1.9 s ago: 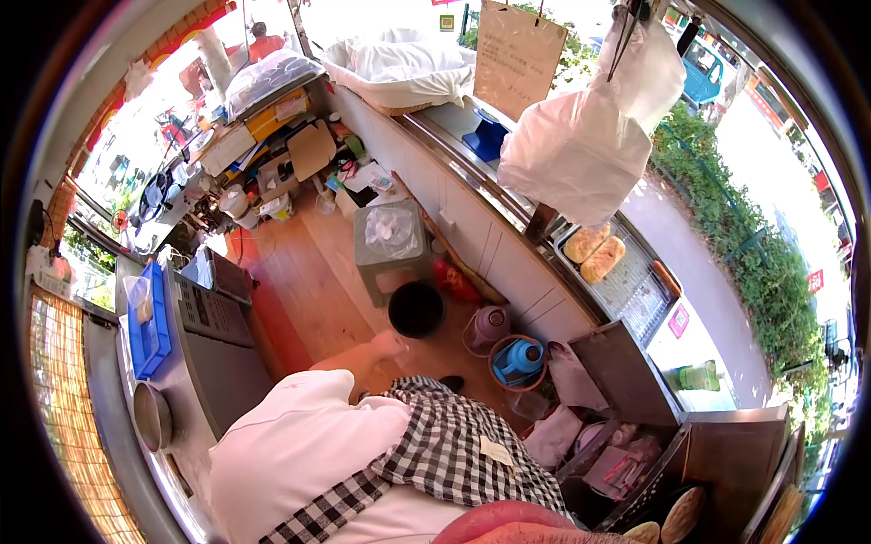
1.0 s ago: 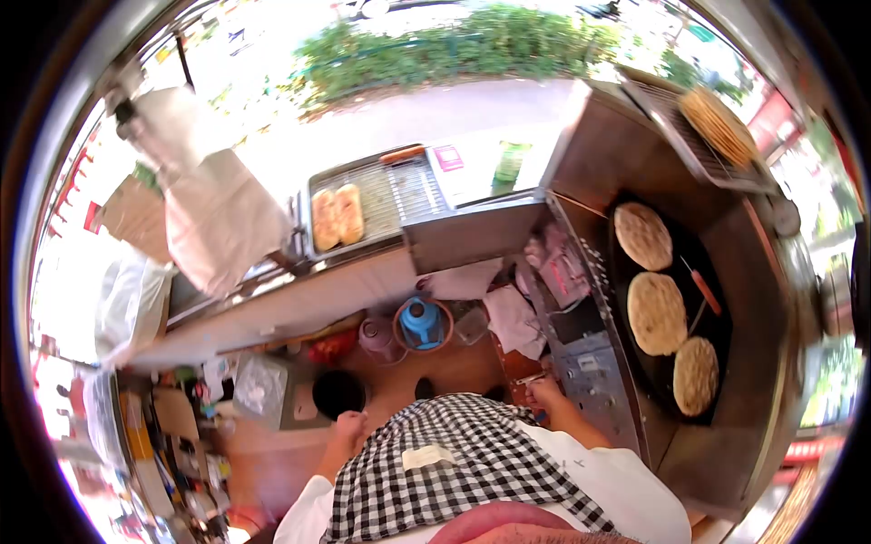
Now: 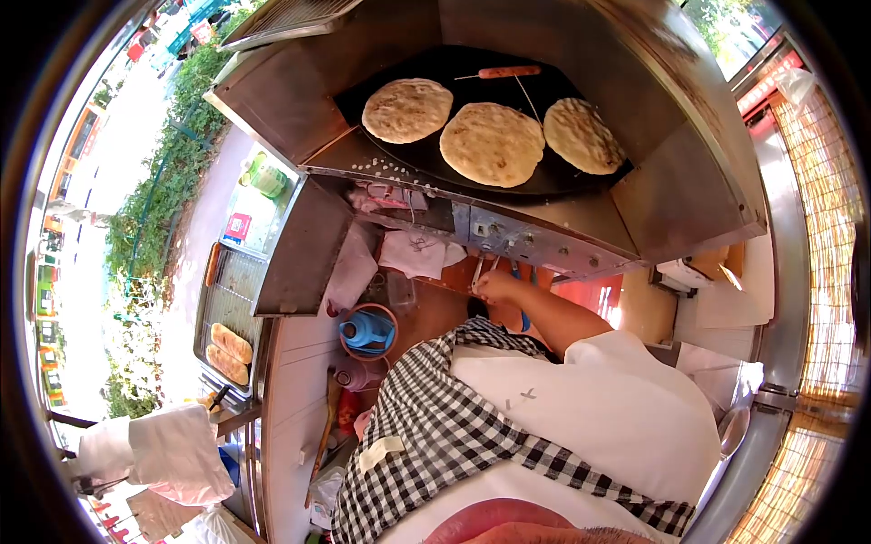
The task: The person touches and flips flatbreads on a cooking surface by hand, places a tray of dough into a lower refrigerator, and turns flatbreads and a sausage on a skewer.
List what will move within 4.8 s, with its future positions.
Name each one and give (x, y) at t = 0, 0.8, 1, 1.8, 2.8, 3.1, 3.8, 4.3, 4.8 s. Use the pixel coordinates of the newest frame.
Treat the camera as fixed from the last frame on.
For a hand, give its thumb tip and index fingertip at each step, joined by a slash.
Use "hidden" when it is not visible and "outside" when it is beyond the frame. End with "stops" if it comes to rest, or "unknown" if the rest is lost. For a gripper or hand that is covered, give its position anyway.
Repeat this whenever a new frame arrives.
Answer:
round flatbread: (407, 110) (407, 110) (407, 110) (407, 110) (437, 136) (442, 139) (458, 147) (467, 147) (472, 150)
left hand: (373, 405)/(375, 411) (382, 403)/(385, 409) (383, 403)/(385, 408) (383, 394)/(384, 399) (393, 402)/(398, 407) (397, 405)/(400, 411) (395, 401)/(398, 407) (387, 395)/(390, 401) (395, 402)/(398, 406)
right hand: (473, 291)/(479, 295) (434, 198)/(434, 185) (444, 182)/(444, 167) (456, 156)/(462, 146) (425, 106)/(427, 95) (424, 105)/(421, 92) (442, 119)/(440, 106) (449, 120)/(444, 106) (446, 118)/(454, 110)

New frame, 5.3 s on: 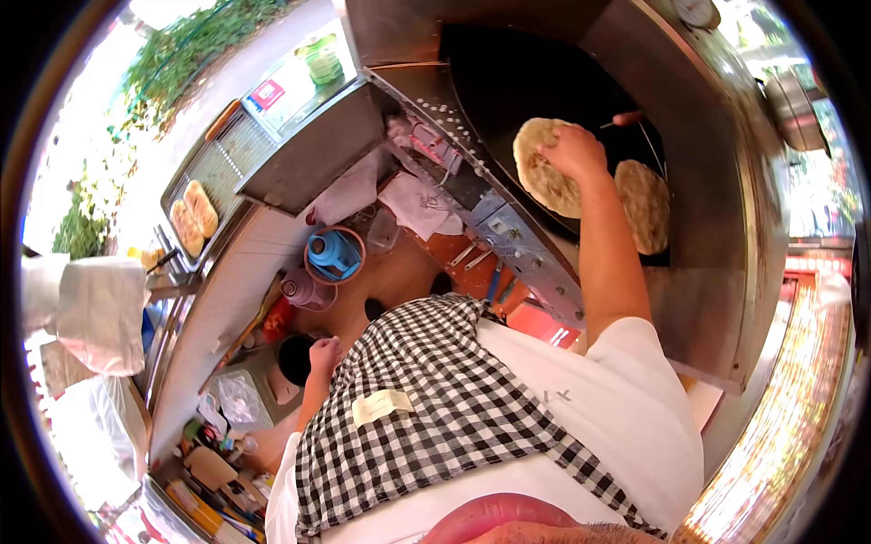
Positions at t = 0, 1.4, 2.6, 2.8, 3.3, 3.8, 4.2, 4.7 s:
round flatbread: (553, 166) (615, 197) (633, 213) stops
left hand: (337, 336)/(337, 342) (568, 181)/(573, 167) (612, 217)/(623, 212) (611, 218)/(625, 213) (491, 209)/(502, 189) (385, 248)/(388, 231) (326, 272)/(334, 258) (289, 282)/(288, 283)
right hand: (546, 147)/(558, 138) (527, 274)/(530, 273) (529, 289)/(533, 288) (526, 288)/(528, 287) (512, 277)/(512, 278) (397, 260)/(385, 240) (322, 295)/(307, 270) (294, 309)/(282, 279)

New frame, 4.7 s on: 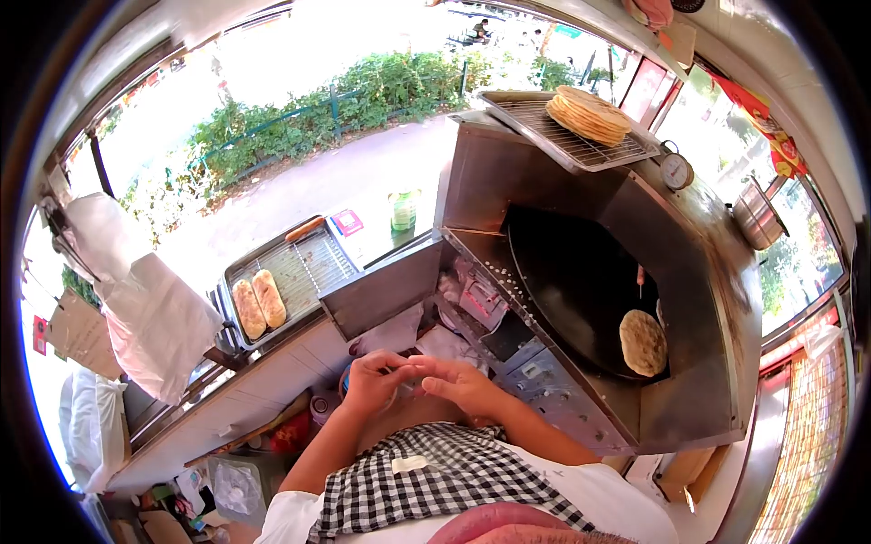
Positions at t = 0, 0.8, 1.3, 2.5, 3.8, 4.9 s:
left hand: (409, 369)/(405, 370) (320, 398)/(316, 396) (298, 443)/(293, 442) unknown
right hand: (427, 383)/(413, 362) (403, 378)/(396, 375) (394, 400)/(387, 403) (310, 474)/(309, 473) (345, 441)/(346, 440) (325, 512)/(329, 510)

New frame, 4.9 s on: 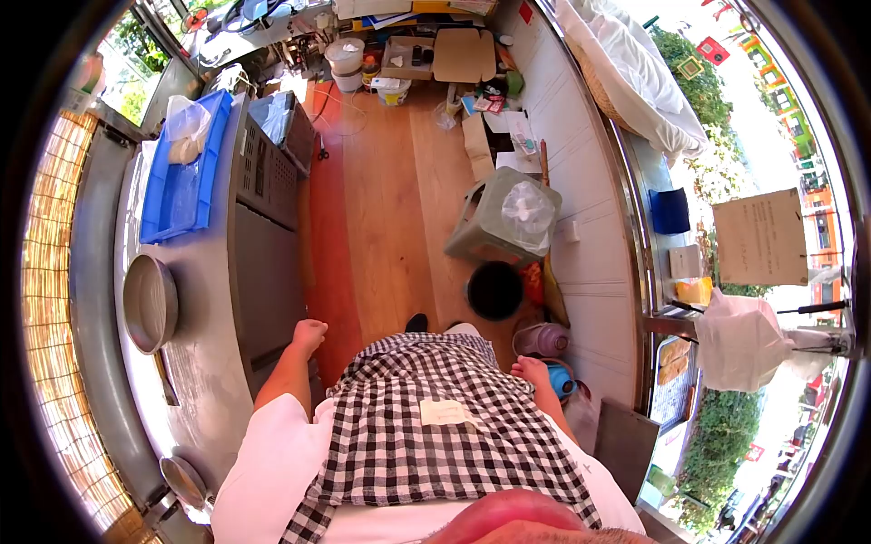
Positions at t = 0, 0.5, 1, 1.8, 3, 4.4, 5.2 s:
blue plastic tray of dough: (186, 169) (186, 169) (186, 169) (186, 169) (186, 169) (188, 166) (235, 139)
clear plastic sheet: (186, 125) (186, 125) (186, 125) (185, 120) (183, 118) (185, 135) (242, 108)
left hand: (326, 325)/(326, 329) (329, 313)/(330, 318) (310, 228)/(306, 231) (203, 110)/(193, 113) (174, 100)/(166, 102) (174, 161)/(166, 160) (183, 159)/(180, 156)
right hand: (520, 358)/(517, 360) (514, 298)/(512, 303) (506, 204)/(507, 209) (389, 133)/(390, 139) (330, 76)/(334, 80) (201, 98)/(210, 95) (283, 76)/(285, 80)

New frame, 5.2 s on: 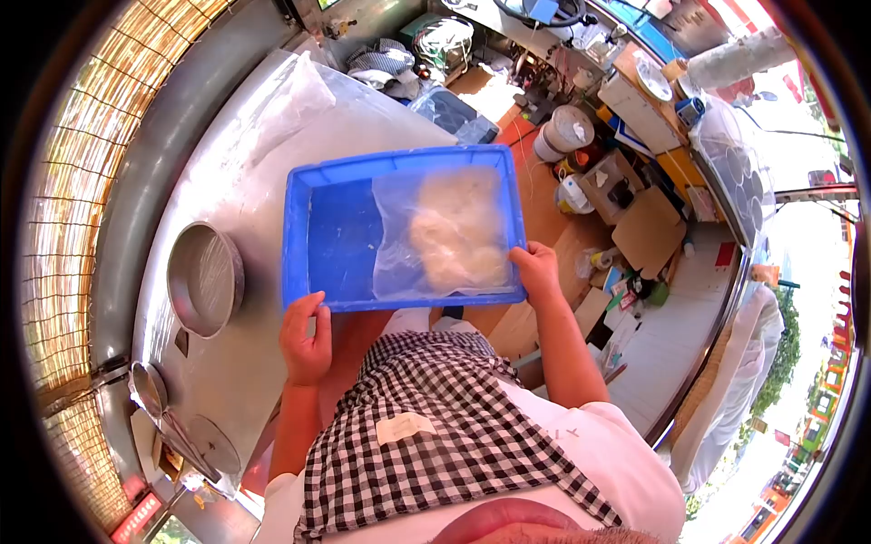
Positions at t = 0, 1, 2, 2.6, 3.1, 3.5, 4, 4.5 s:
blue plastic tray of dough: (403, 228) (497, 375) (503, 463) (482, 466) (388, 397) (355, 342) (323, 282) (329, 287)
clear plastic sheet: (440, 231) (512, 403) (513, 478) (493, 479) (406, 405) (360, 339) (309, 276) (314, 281)
steel refrigerator door: hidden (333, 331) (397, 389) (431, 375) (448, 367) stops
left hand: (324, 308)/(322, 296) (309, 403)/(300, 395) (426, 466)/(437, 454) (467, 444)/(476, 434) (364, 425)/(360, 426) (343, 379)/(342, 374) (305, 314)/(308, 309) (311, 321)/(315, 319)
right hand: (514, 252)/(510, 254) (526, 456)/(524, 455) (520, 510)/(518, 509) (500, 510)/(498, 511) (421, 442)/(420, 442) (374, 384)/(378, 381) (398, 412)/(402, 407) (417, 409)/(418, 407)

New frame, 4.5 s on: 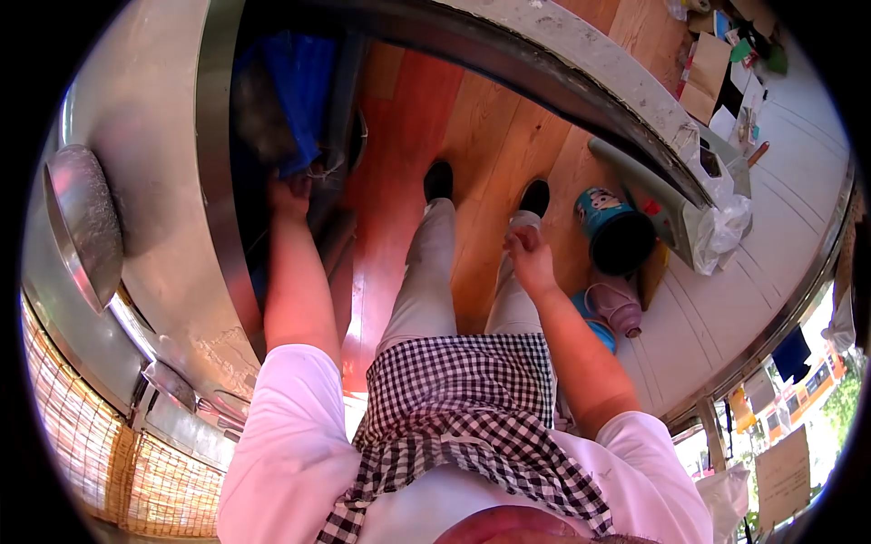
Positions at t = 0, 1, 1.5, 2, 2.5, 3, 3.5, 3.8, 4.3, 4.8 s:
blue plastic tray of dough: (283, 106) (273, 113) (264, 125) (263, 122) (264, 126) hidden hidden hidden hidden hidden
steel refrigerator door: (578, 82) (578, 82) (578, 82) (578, 82) (578, 82) (457, 52) (323, 180) (308, 160) (303, 122) (303, 122)
left hand: (275, 169)/(283, 162) (274, 184)/(272, 180) (270, 205)/(254, 188) (259, 184)/(272, 175) (331, 187)/(336, 185) (391, 296)/(382, 270) (423, 396)/(411, 359) (310, 321)/(268, 299) (318, 304)/(293, 279) (325, 295)/(322, 282)
right hand: (510, 237)/(512, 233) (521, 253)/(519, 250) (520, 251)/(517, 251) (520, 251)/(518, 249) (555, 232)/(558, 218) (644, 205)/(680, 184) (617, 402)/(632, 361) (654, 427)/(670, 390) (626, 367)/(623, 362) (600, 371)/(600, 376)

